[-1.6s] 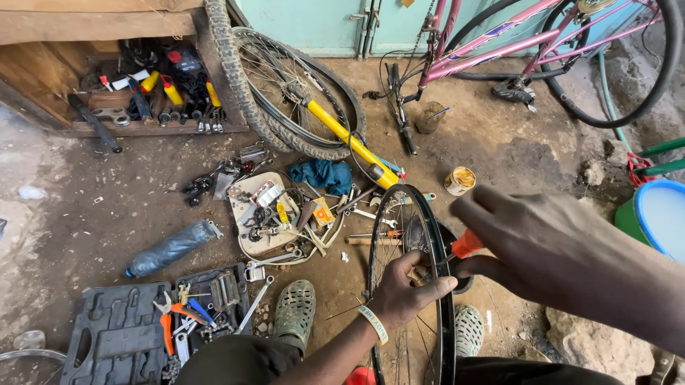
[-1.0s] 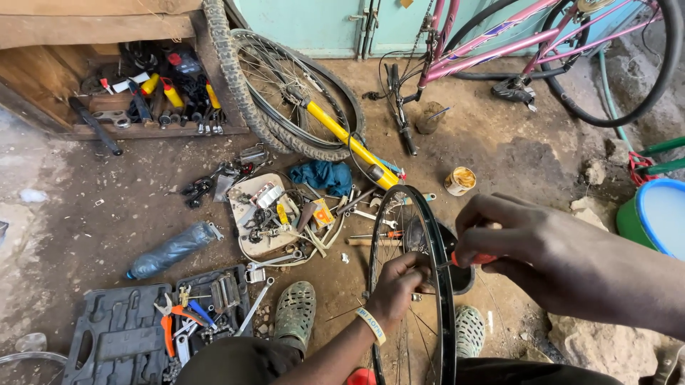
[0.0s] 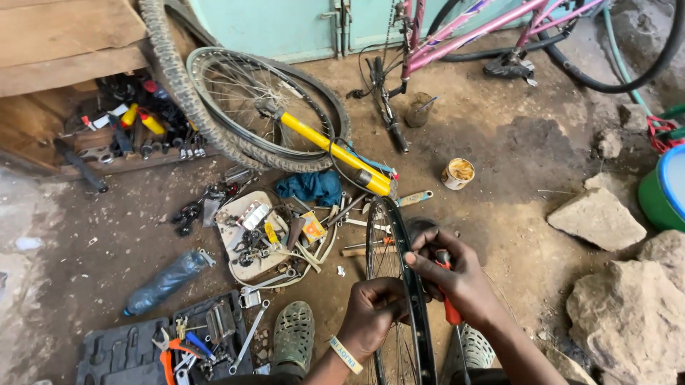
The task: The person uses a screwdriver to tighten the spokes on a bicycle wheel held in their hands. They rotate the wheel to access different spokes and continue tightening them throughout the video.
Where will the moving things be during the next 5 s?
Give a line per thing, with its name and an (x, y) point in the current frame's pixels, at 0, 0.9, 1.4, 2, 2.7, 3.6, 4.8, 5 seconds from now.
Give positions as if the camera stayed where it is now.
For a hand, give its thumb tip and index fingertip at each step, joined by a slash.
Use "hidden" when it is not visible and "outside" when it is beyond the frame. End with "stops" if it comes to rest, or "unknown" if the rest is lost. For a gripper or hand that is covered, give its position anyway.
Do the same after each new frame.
black bicycle wheel rim with spokes: (401, 299) (429, 298) (431, 295) (429, 293) stops
orange-handled screwdriver: (453, 312) (467, 297) stops
left hand: (416, 304)/(418, 300) (434, 292)/(432, 287) (450, 283)/(450, 282) (451, 282)/(453, 282) (435, 283)/(428, 283) (440, 282)/(446, 276) (446, 285)/(448, 277) (442, 286)/(446, 283)
right hand: (406, 257)/(415, 254) (437, 230)/(446, 237) (440, 226)/(448, 231) (440, 224)/(444, 242) (432, 222)/(432, 238) (433, 222)/(437, 238) (437, 224)/(442, 242) (437, 225)/(442, 242)

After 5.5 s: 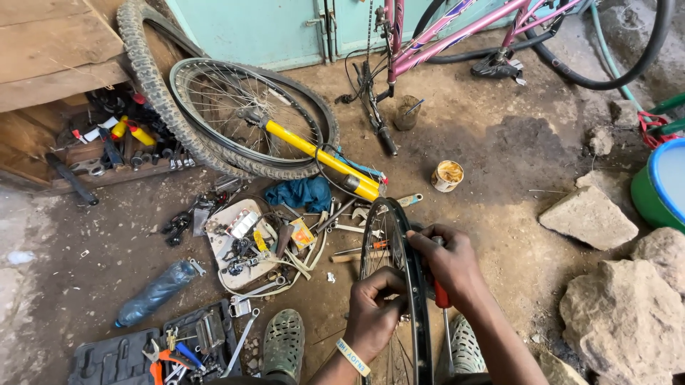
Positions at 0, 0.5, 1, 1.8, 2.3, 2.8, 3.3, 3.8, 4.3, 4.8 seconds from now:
black bicycle wheel rim with spokes: (396, 297) (400, 295) (398, 297) (394, 297) (395, 300) (394, 299) (394, 301) (390, 300) (386, 303) (381, 288)
orange-handled screwdriver: (442, 298) (442, 297) (440, 298) (435, 298) (439, 299) (444, 304) (433, 301) (445, 299) (446, 306) (440, 316)
left hand: (408, 302)/(410, 297) (417, 294)/(423, 289) (412, 297)/(413, 299) (413, 294)/(402, 293) (413, 298)/(413, 295) (411, 296)/(405, 294) (415, 305)/(415, 297) (413, 303)/(412, 306) (406, 303)/(416, 298) (402, 298)/(387, 316)
right hand: (408, 233)/(414, 247) (411, 233)/(417, 246) (407, 235)/(414, 248) (401, 235)/(407, 247) (405, 235)/(413, 248) (401, 239)/(410, 245) (413, 306)/(410, 301) (412, 294)/(420, 298) (433, 268)/(433, 269) (448, 277)/(453, 278)

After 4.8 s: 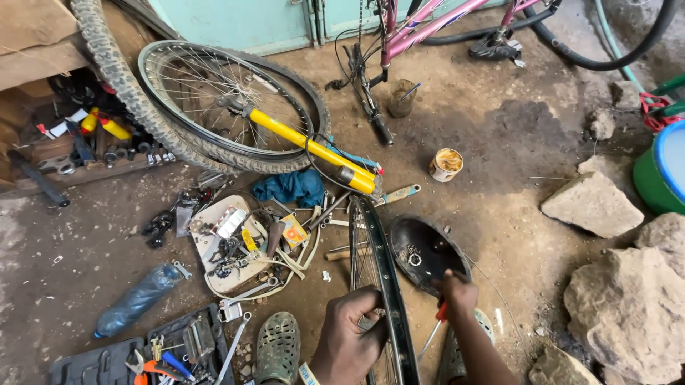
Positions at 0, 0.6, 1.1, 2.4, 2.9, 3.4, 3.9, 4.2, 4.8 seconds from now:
black bicycle wheel rim with spokes: (381, 299) (388, 311) (391, 308) (389, 310) (366, 344) outside outside stops
orange-handled screwdriver: (441, 314) (459, 320) (454, 308) (516, 242) (442, 351) outside outside stops
left hand: (406, 311)/(389, 331) (390, 323)/(401, 305) (389, 288)/(401, 275) (404, 310)/(414, 302) (415, 366)/(395, 358) outside stops
right hand: (448, 273)/(454, 273) (405, 247)/(398, 247) (393, 239)/(398, 255) (561, 192)/(572, 191) (458, 303)/(464, 298) outside outside outside outside

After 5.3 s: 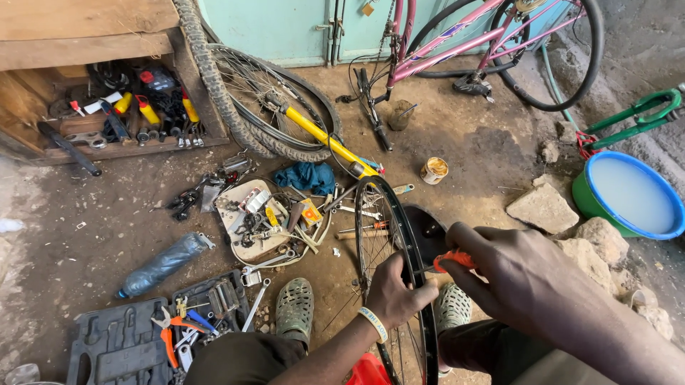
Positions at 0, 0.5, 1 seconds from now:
right hand: (443, 270)/(463, 257) (435, 273)/(458, 270) (442, 269)/(463, 258)

